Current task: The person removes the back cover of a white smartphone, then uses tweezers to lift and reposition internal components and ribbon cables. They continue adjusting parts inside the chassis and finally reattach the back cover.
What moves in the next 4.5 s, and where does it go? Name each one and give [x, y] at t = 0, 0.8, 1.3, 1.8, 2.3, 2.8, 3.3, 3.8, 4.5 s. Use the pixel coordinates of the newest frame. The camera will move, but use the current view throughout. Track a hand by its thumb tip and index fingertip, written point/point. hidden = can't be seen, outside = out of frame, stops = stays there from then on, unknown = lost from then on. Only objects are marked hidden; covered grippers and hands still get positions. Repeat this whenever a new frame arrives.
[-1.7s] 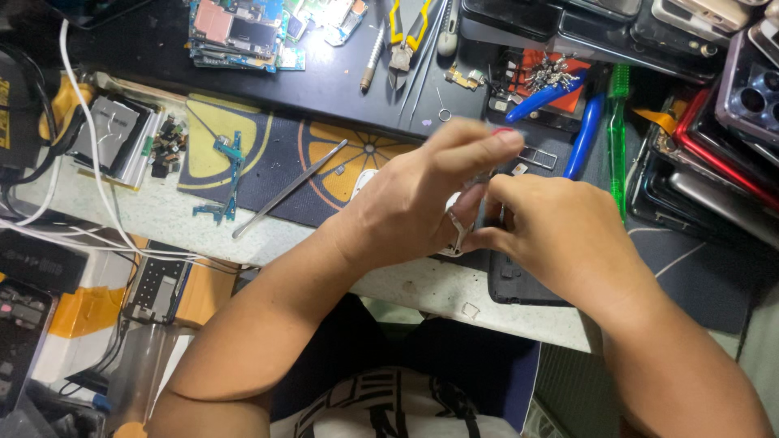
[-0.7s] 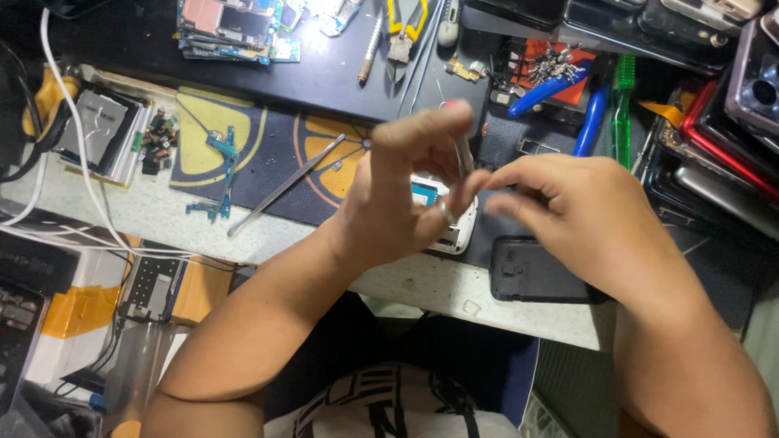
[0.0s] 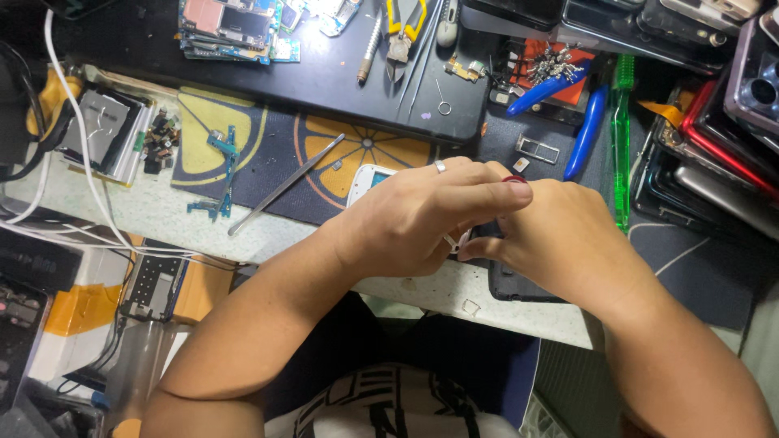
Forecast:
red-capped precision screwdriver: [508, 185] hidden hidden [494, 197] [499, 191] [503, 186] [505, 185] [491, 180] [483, 187]
white smartphone with open back: [392, 191] [381, 189] [374, 186] [380, 182] [383, 182] [383, 182] [386, 180] [434, 205] [434, 205]
left hand: [478, 229]/[524, 185] [491, 236]/[517, 211] [497, 225]/[516, 210] [507, 234]/[511, 203] [502, 223]/[525, 187] [504, 224]/[531, 195] [509, 230]/[533, 193] [493, 204]/[498, 149] [493, 200]/[482, 154]
right hand: [456, 253]/[483, 190] [462, 249]/[482, 209] [466, 239]/[484, 192] [462, 242]/[485, 189] [478, 241]/[494, 200] [481, 233]/[477, 175] [484, 232]/[484, 174] [484, 232]/[498, 183] [487, 225]/[494, 189]

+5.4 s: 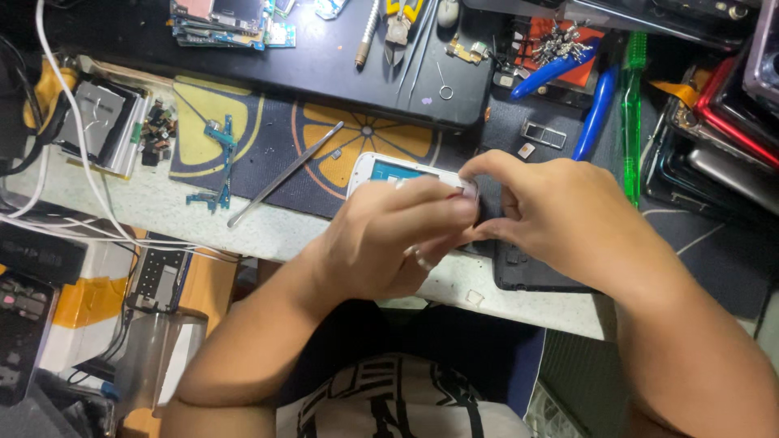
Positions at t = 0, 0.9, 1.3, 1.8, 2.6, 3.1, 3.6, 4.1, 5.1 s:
red-capped precision screwdriver: [460, 195] [392, 210] [388, 209] [408, 212] [353, 222] [388, 219] [429, 217] [436, 213] [452, 203]
white smartphone with open back: [409, 189] [418, 198] [415, 190] [414, 192] [411, 199] [414, 198] [414, 196] [414, 196] [459, 197]
left hand: [463, 233]/[454, 200] [414, 225]/[347, 194] [416, 225]/[351, 192] [432, 229]/[389, 198] [373, 230]/[316, 210] [399, 231]/[385, 209] [398, 235]/[426, 224] [431, 234]/[429, 217] [451, 230]/[455, 206]
right hand: [470, 233]/[466, 169] [464, 251]/[462, 171] [463, 249]/[459, 166] [463, 250]/[461, 170] [465, 254]/[465, 170] [455, 244]/[474, 173] [454, 244]/[473, 169] [456, 245]/[477, 172] [488, 243]/[518, 175]

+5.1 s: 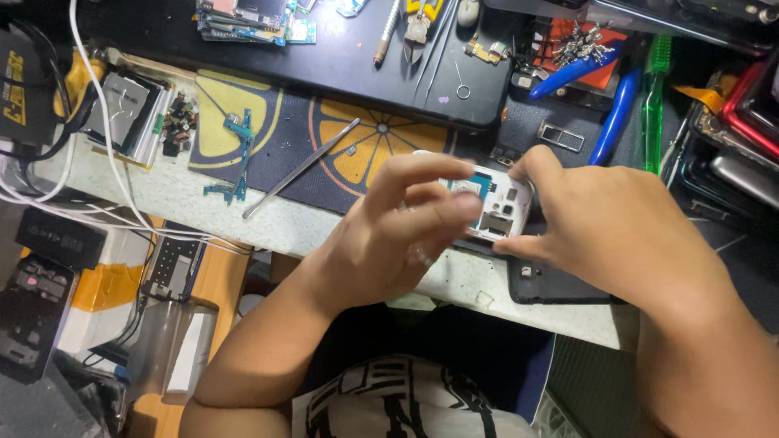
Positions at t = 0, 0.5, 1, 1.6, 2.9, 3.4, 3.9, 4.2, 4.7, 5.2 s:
red-capped precision screwdriver: [466, 201] [473, 214] [460, 189] [417, 187] [394, 185] [405, 186] [397, 181] [392, 179] stops
white smartphone with open back: [473, 196] [463, 194] [459, 192] [452, 190] stops
left hand: [464, 228]/[469, 203] [472, 227]/[497, 215] [463, 214]/[469, 184] [444, 210]/[387, 159] [383, 205]/[396, 182] [391, 213]/[396, 190] [413, 195]/[401, 173] [416, 206]/[400, 183] [422, 201]/[394, 166] [406, 203]/[382, 175]
right hand: [500, 245]/[533, 177] [483, 245]/[481, 198] [478, 234]/[481, 190] [458, 230]/[459, 211] [462, 231]/[454, 213] stops

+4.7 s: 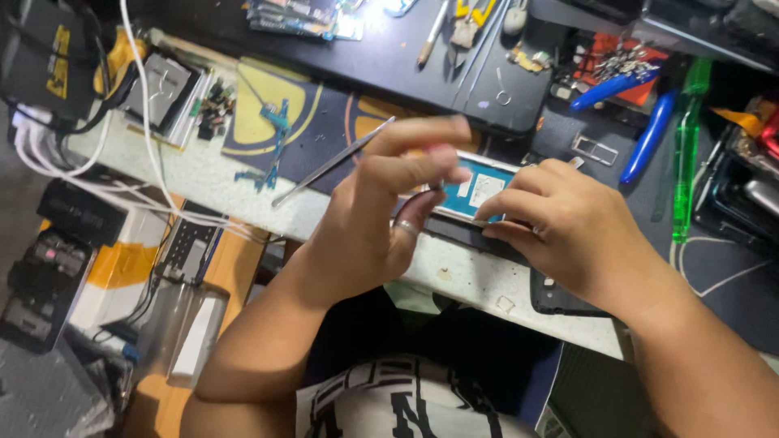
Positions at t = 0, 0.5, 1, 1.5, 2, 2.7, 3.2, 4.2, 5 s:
red-capped precision screwdriver: [435, 170] [443, 171] [444, 170] [426, 181] [417, 185] [408, 138] [416, 129] [425, 127] [427, 148]
white smartphone with open back: [484, 191] [484, 192] [486, 190] [485, 191] [487, 191] [479, 193] [477, 190] [478, 194] [472, 203]
left hand: [466, 200]/[452, 162] [452, 200]/[444, 169] [447, 199]/[446, 167] [446, 193]/[423, 151] [444, 210]/[370, 157] [421, 145]/[403, 112] [430, 153]/[410, 122] [468, 153]/[433, 96] [449, 181]/[433, 148]
right hand: [495, 233]/[488, 217] [495, 232]/[488, 216] [494, 233]/[487, 217] [493, 234]/[486, 216] [474, 241]/[481, 222] [481, 234]/[479, 187] [484, 228]/[480, 186] [483, 230]/[480, 188] [482, 243]/[476, 199]

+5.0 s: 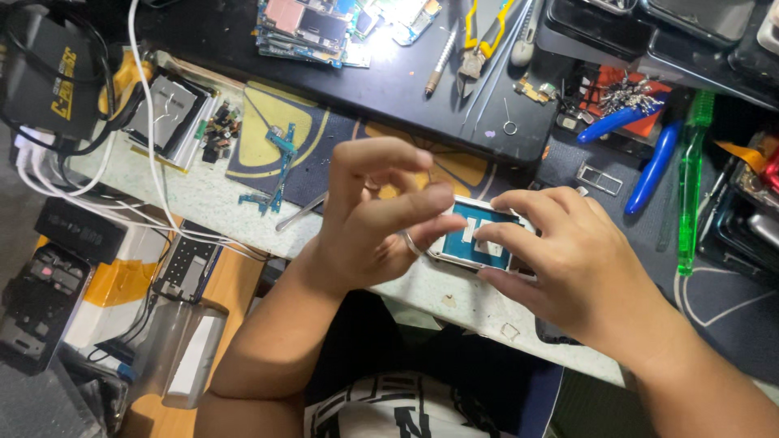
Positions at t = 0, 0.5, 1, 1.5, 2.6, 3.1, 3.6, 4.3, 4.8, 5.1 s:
left hand: [459, 218]/[446, 191] [459, 222]/[445, 185] [454, 216]/[445, 179] [450, 205]/[435, 178] [461, 200]/[433, 168] [471, 220]/[461, 180] [463, 220]/[455, 177] [457, 204]/[445, 168] stops

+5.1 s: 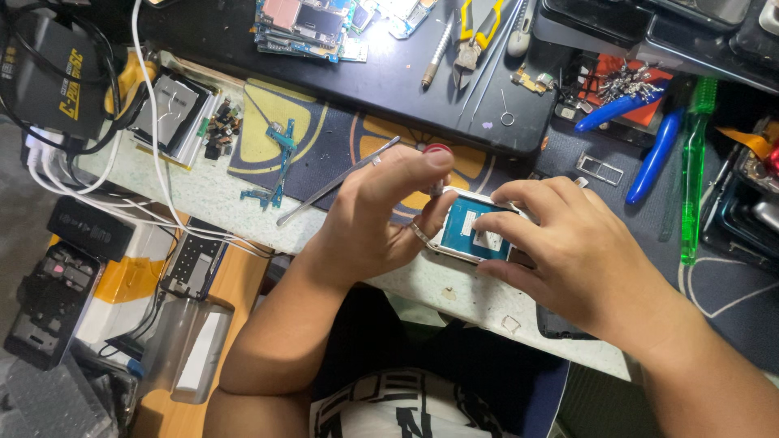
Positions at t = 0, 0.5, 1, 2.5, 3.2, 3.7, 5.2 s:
red-capped precision screwdriver: [436, 175] [442, 171] [438, 173] [436, 187] [445, 187] [442, 180] [423, 164]
left hand: [456, 196]/[441, 157] [448, 198]/[438, 161] [448, 196]/[439, 161] [452, 211]/[436, 174] [460, 212]/[452, 178] [456, 200]/[451, 162] [451, 189]/[418, 132]

